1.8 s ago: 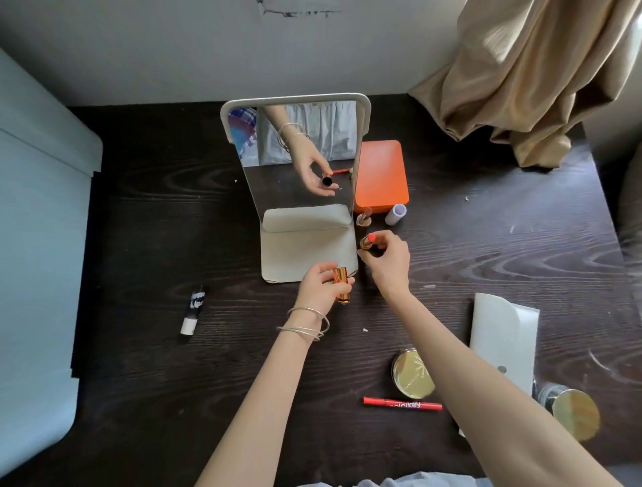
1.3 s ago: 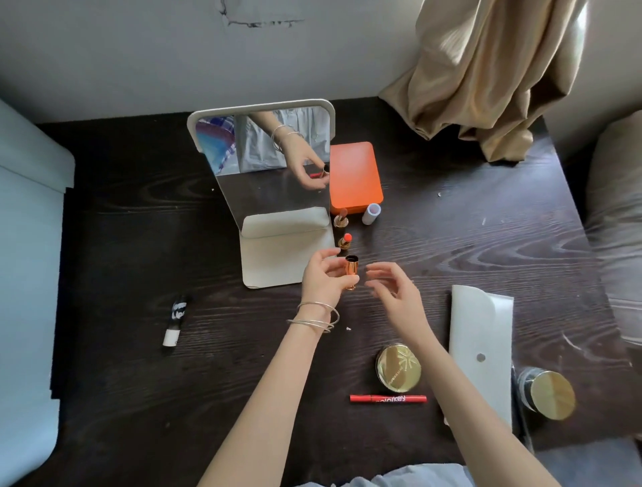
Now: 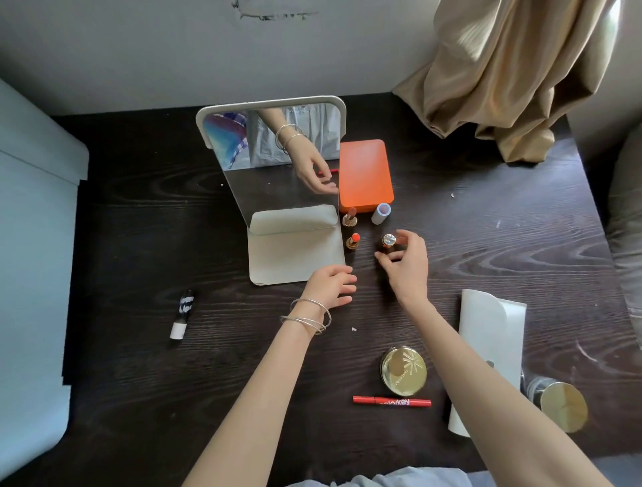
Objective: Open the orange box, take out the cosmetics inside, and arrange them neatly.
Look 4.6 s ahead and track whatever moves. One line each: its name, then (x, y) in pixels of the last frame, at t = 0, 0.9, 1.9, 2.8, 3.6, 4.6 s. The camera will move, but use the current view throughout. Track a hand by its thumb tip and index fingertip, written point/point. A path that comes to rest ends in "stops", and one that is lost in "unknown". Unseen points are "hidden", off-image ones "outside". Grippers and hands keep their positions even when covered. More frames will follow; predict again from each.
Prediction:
red lipstick with white base: (179, 330) (177, 326) (310, 376) (350, 349) (362, 266) (351, 270)
black patterned lipstick cap: (186, 306) (184, 306) (306, 338) (318, 337) (329, 306) (373, 291)
left hand: (349, 277)/(353, 272) (190, 321)/(176, 312) (315, 346)/(312, 324) (359, 343)/(335, 335) (332, 318)/(330, 299) (372, 299)/(376, 278)
right hand: (379, 253)/(394, 234) (214, 333)/(219, 334) (303, 377)/(305, 371) (341, 365)/(336, 354) (354, 274)/(356, 263) (367, 317)/(369, 293)

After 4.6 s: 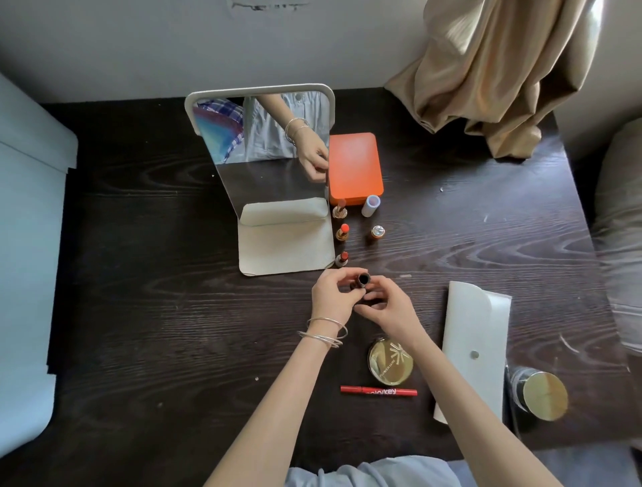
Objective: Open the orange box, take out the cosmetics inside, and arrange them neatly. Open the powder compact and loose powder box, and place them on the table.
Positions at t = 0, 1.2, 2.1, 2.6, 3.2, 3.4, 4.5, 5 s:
black patterned lipstick cap: (362, 281) (379, 259) stops
round gold powder compact: (390, 362) (390, 362) (390, 362) (389, 363) (336, 358) (311, 361) (248, 377) (227, 366)
left hand: (361, 289)/(365, 269) (353, 279)/(339, 255) (352, 316)/(341, 294) (361, 368)/(360, 346) (330, 346)/(337, 328) (309, 345)/(318, 330) (244, 358)/(257, 330) (217, 327)/(257, 335)
right hand: (356, 307)/(358, 283) (372, 265)/(375, 255) (380, 314)/(388, 296) (370, 380)/(388, 336) (332, 363)/(334, 319) (310, 368)/(314, 319) (248, 382)/(249, 341) (240, 371)/(245, 330)

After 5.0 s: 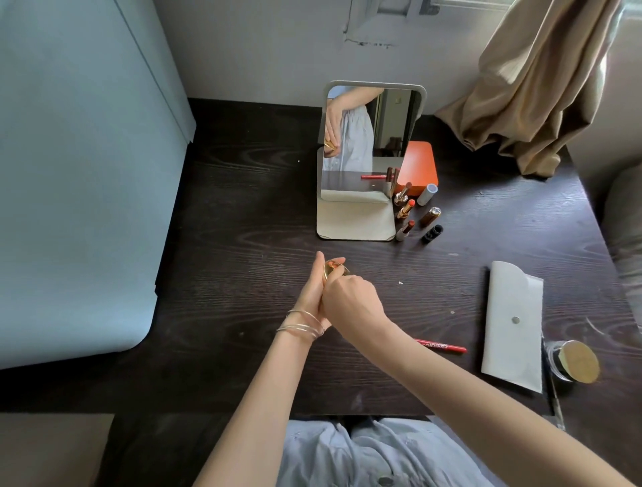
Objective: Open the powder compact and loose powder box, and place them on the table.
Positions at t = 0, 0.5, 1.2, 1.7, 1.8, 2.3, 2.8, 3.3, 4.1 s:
round gold powder compact: (334, 274) (330, 288) (321, 267) (300, 241) (300, 233) (300, 208) stops
left hand: (321, 250)/(350, 263) (310, 261)/(344, 267) (328, 262)/(323, 244) (297, 234)/(292, 229) (296, 226)/(290, 224) (296, 205)/(288, 206) (298, 206)/(279, 207) (358, 221)/(347, 212) (577, 359)/(562, 331)
right hand: (341, 283)/(344, 255) (338, 271)/(354, 280) (348, 228)/(354, 248) (327, 206)/(326, 202) (318, 220)/(319, 219) (317, 205)/(317, 202) (317, 202)/(319, 199) (377, 218)/(384, 206) (598, 354)/(606, 338)

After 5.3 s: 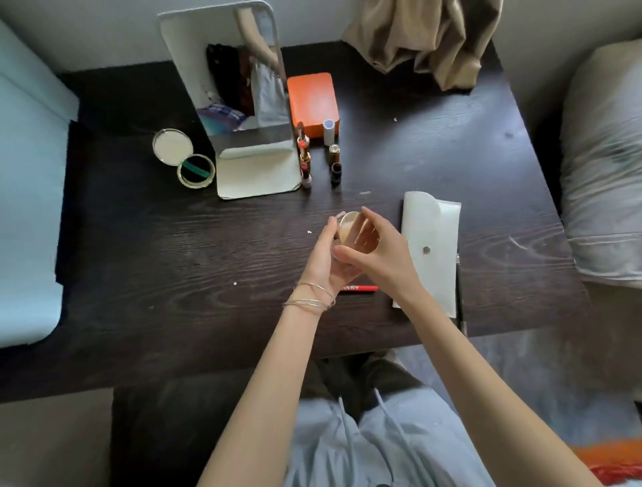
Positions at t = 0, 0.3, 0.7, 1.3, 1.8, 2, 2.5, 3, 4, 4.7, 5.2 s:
clear loose powder jar: (349, 239) (286, 233) (248, 243) (218, 236) (189, 221) (188, 221) (192, 206) (174, 206) (190, 206) (182, 208) (176, 212)
round gold jar lid: (356, 232) (291, 227) (239, 234) (211, 227) (211, 198) (213, 196) (217, 196) (168, 184) (161, 198) stops
left hand: (333, 216)/(360, 220) (270, 213)/(305, 219) (226, 216)/(255, 226) (195, 215)/(225, 215) (191, 213)/(196, 203) (187, 216)/(184, 215) (190, 202)/(182, 198) (152, 182)/(164, 184) (147, 202)/(144, 193) stops
right hand: (334, 246)/(362, 204) (269, 243)/(292, 202) (220, 256)/(222, 211) (197, 250)/(191, 204) (200, 225)/(203, 170) (202, 217)/(208, 172) (209, 215)/(219, 178) (157, 207)/(170, 168) (183, 209)/(197, 188) (173, 212)/(189, 190) (169, 215)/(183, 192)

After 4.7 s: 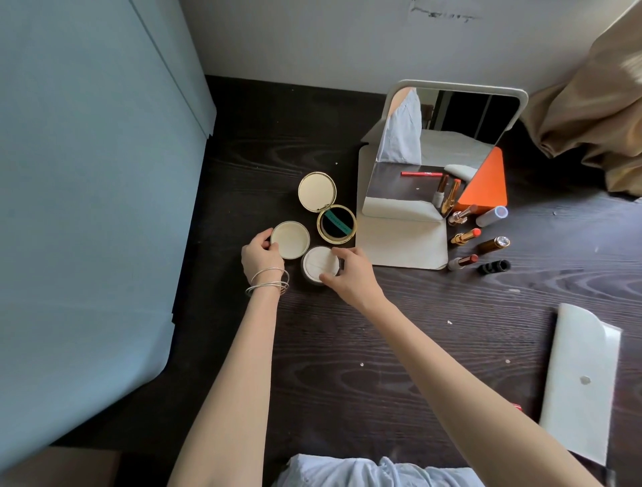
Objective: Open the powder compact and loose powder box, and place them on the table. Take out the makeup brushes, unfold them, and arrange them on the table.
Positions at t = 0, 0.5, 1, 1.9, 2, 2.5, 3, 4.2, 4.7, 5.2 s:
thin black eyebrow pencil with brush: (614, 459) (614, 459) (614, 459) (614, 459) (614, 459) (614, 459) (620, 446) (495, 359) (405, 346) (384, 310)
small clear pencil cap: hidden hidden hidden outside outside outside outside (465, 344) (397, 292) (411, 277)
left hand: (273, 245)/(269, 229) (274, 244)/(268, 229) (277, 240)/(268, 228) (442, 311)/(430, 290) (475, 330)/(464, 308) (602, 413)/(583, 386) (612, 422)/(591, 396) (462, 324)/(466, 329) (408, 323)/(411, 327) (380, 314)/(378, 303)
right hand: (320, 274)/(333, 247) (316, 277)/(327, 249) (316, 276)/(328, 247) (485, 333)/(504, 301) (524, 355)/(542, 324) outside (616, 433)/(616, 412) (484, 354)/(482, 348) (426, 314)/(420, 318) (391, 272)/(395, 294)

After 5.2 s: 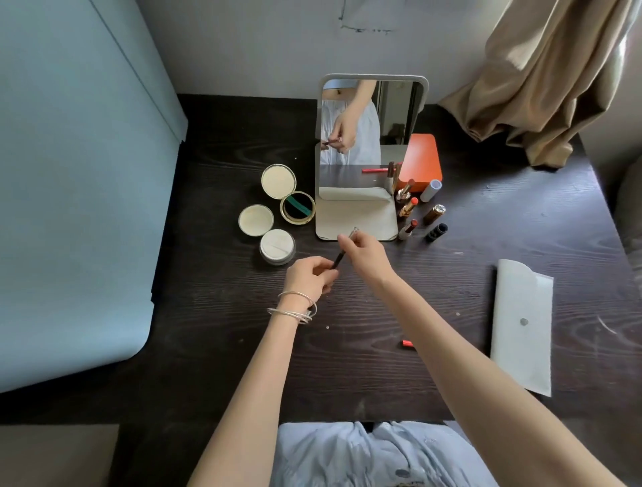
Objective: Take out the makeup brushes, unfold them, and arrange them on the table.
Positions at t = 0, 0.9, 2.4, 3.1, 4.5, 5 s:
thin black eyebrow pencil with brush: (334, 265) (306, 276) (304, 280) (320, 260) (328, 251) (329, 266)
small clear pencil cap: (353, 234) (319, 230) (299, 228) stops
red makeup pen: (407, 343) (407, 343) (407, 343) (407, 343) (407, 343) (432, 348)
left hand: (333, 272)/(333, 265) (309, 260)/(320, 267) (306, 280)/(310, 282) (317, 254)/(319, 258) (335, 262)/(335, 254) (427, 345)/(427, 333)
right hand: (338, 234)/(343, 251) (315, 228)/(313, 247) (298, 232)/(298, 226) (318, 249)/(322, 256) (371, 269)/(370, 271) (434, 350)/(432, 340)

